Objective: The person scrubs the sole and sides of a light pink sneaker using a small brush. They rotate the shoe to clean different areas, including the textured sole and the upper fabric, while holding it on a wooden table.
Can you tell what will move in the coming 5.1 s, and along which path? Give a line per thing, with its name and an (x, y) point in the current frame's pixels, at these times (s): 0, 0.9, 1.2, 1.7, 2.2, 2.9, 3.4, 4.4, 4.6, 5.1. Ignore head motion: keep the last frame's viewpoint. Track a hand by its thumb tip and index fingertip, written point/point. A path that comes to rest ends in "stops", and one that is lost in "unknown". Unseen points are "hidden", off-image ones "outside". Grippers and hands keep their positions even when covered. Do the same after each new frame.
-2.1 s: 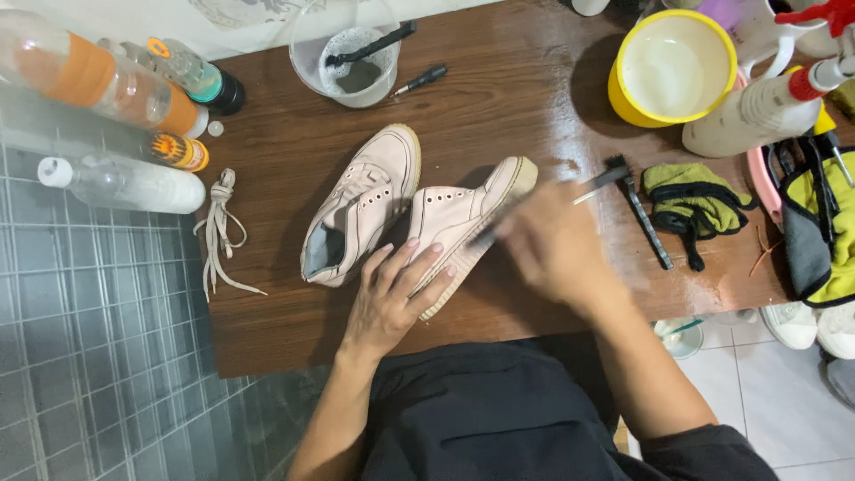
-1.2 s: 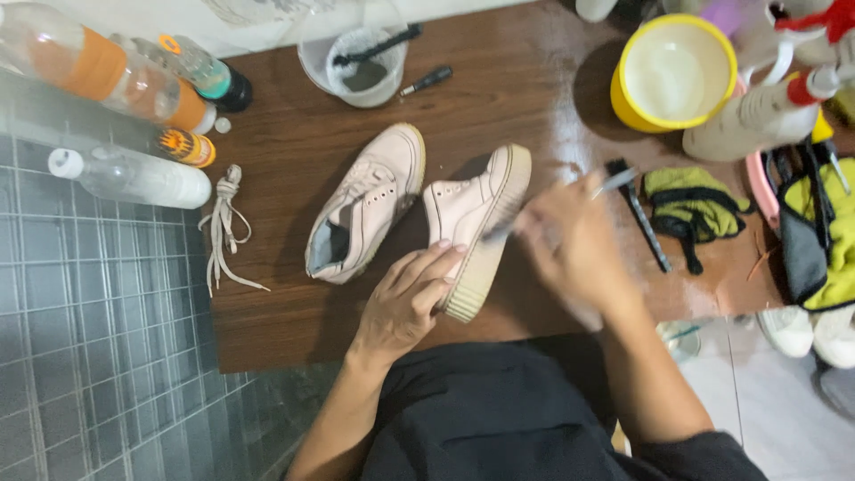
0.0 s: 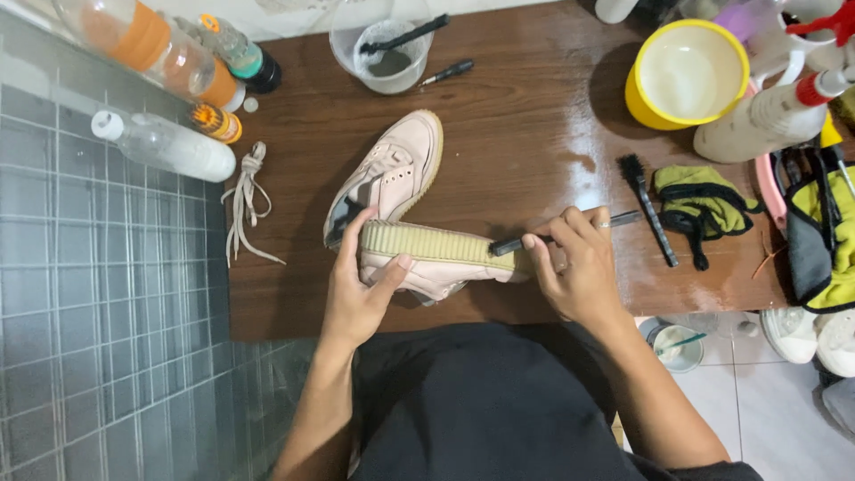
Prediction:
light pink sneaker: (444, 259) (469, 243) (466, 243) (458, 244) (518, 226) (499, 248) (501, 219) (469, 218) (498, 208) (472, 208)
small black scrubbing brush: (561, 232) (547, 222) (592, 190) (608, 193) (622, 265) (597, 236) (602, 238) (598, 271) (547, 308) (570, 191)
left hand: (413, 255)/(377, 203) (453, 286)/(403, 261) (444, 288)/(399, 266) (431, 283)/(391, 263) (457, 281)/(425, 281) (455, 293)/(443, 210) (421, 303)/(403, 205) (436, 225)/(391, 171) (487, 168)/(465, 126) (490, 163)/(485, 122)
right hand: (527, 237)/(534, 241) (513, 219)/(514, 233) (557, 181)/(561, 190) (599, 182)/(596, 193) (571, 229)/(566, 211) (544, 200)/(531, 171) (581, 200)/(585, 169) (588, 284)/(572, 300) (511, 319)/(533, 335) (561, 210)/(567, 188)

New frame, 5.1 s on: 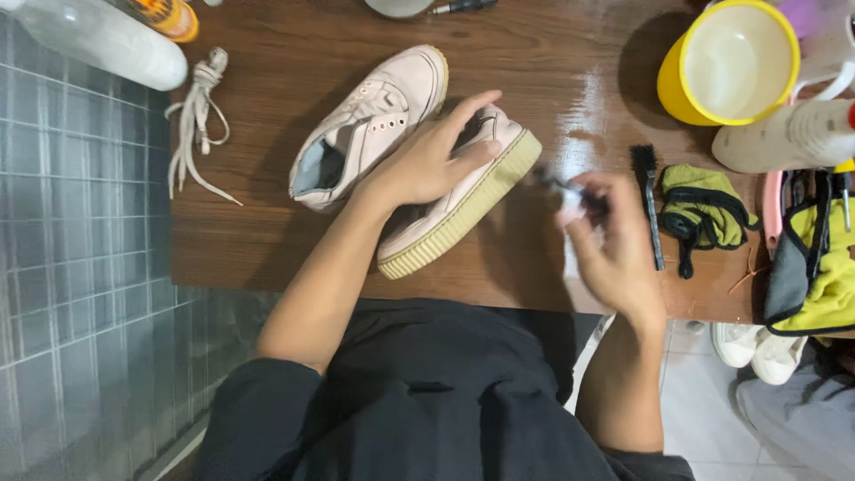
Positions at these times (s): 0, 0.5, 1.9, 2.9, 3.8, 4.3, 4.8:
light pink sneaker: (465, 194) (449, 221) (465, 123) (465, 124) (466, 121) (471, 126) (473, 115)
small black scrubbing brush: (577, 195) (554, 152) (595, 70) (596, 77) (543, 104) (591, 81) (498, 141)
left hand: (497, 147)/(499, 93) (459, 322)/(425, 191) (440, 195)/(423, 149) (442, 196)/(421, 143) (444, 193)/(425, 145) stops
right hand: (563, 214)/(574, 190) (505, 171)/(517, 161) (557, 64)/(564, 87) (564, 64)/(572, 89) (502, 107)/(513, 128) (556, 68)/(555, 99) (449, 146)/(475, 162)

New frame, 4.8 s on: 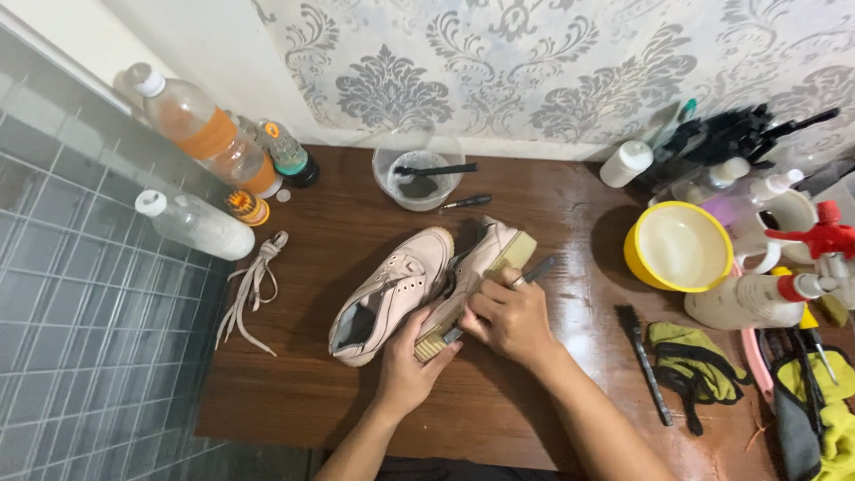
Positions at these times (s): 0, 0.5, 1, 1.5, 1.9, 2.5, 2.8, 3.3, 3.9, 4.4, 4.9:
light pink sneaker: (478, 278) (470, 288) (472, 287) (473, 285) (478, 279) (477, 243) stops
small black scrubbing brush: (500, 298) (556, 250) (549, 258) (517, 285) (540, 269) (518, 256) (548, 238) (525, 248) (535, 235) (545, 239) (535, 253)
left hand: (458, 343)/(440, 306) (460, 344)/(439, 302) (460, 345)/(439, 301) (461, 346)/(442, 303) (462, 340)/(444, 296) (462, 296)/(448, 256) stops
right hand: (460, 302)/(482, 315) (526, 240)/(531, 265) (528, 248)/(517, 269) (487, 285)/(498, 304) (515, 261)/(522, 289) (486, 252)/(495, 269) (513, 228)/(519, 249) (496, 249)/(505, 262) (492, 232)/(501, 244) (511, 236)/(520, 250) (502, 247)/(510, 265)

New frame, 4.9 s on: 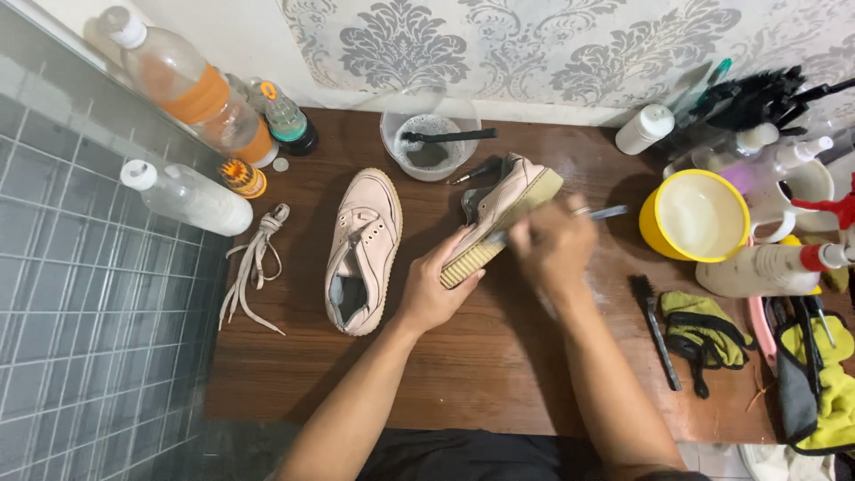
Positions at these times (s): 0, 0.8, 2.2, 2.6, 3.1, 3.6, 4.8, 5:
small black scrubbing brush: (557, 224) (515, 252) (567, 209) (579, 201) (571, 212) (555, 208) (593, 161) (559, 185)
right hand: (522, 218)/(529, 237) (476, 251)/(484, 260) (532, 199)/(535, 219) (545, 189)/(546, 208) (525, 202)/(528, 218) (516, 207)/(523, 218) (575, 152)/(579, 159) (524, 188)/(531, 198)

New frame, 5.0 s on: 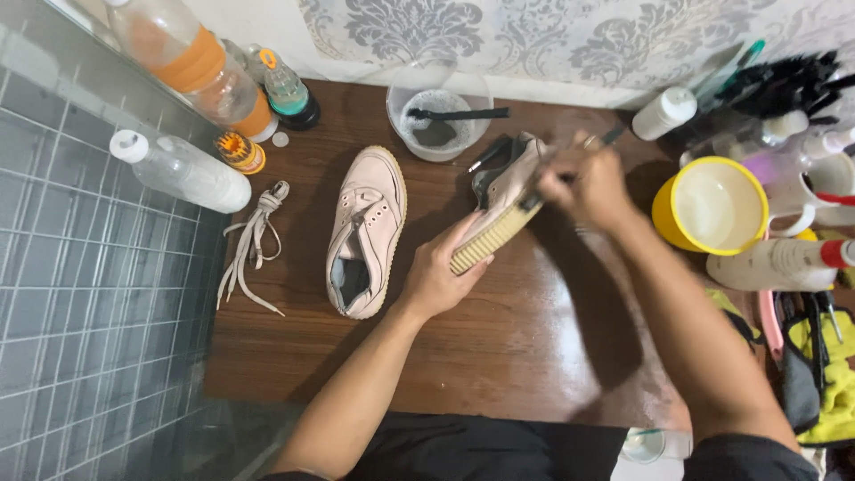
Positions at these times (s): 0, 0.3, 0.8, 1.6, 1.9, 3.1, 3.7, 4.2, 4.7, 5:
light pink sneaker: (504, 203) (505, 203) (509, 202) (511, 200) (509, 201) (514, 193) (521, 188) (510, 197) stops
small black scrubbing brush: (572, 168) (577, 159) (601, 128) (606, 167) (573, 197) (553, 227) (511, 240) (565, 225) (592, 211) (589, 213)
right hand: (535, 171)/(542, 182) (529, 166)/(542, 178) (572, 132)/(578, 136) (587, 154)/(595, 172) (532, 191)/(540, 205) (508, 222)/(518, 234) (466, 239)/(475, 249) (519, 219)/(532, 234) (559, 202)/(559, 216) (557, 200)/(556, 217)

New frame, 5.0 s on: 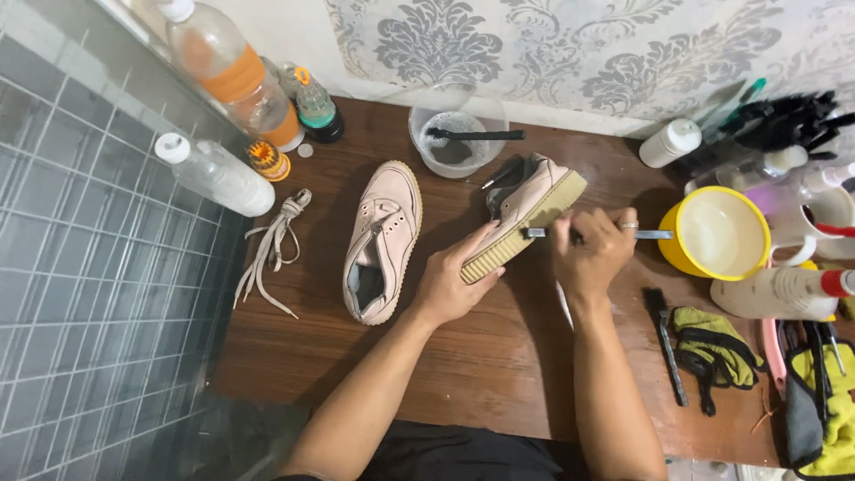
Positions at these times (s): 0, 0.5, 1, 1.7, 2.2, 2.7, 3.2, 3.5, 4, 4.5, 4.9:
small black scrubbing brush: (597, 234) (597, 216) (562, 229) (630, 187) (593, 189) (567, 212) (564, 206) (577, 200) (553, 217) (554, 213) (554, 208)
right hand: (567, 220)/(566, 236) (565, 205)/(565, 221) (526, 226)/(530, 239) (599, 176)/(601, 186) (553, 186)/(557, 197) (529, 211)/(537, 224) (526, 212)/(531, 221) (541, 196)/(545, 203) (512, 223)/(520, 236) (515, 217)/(519, 228) (508, 215)/(519, 225)

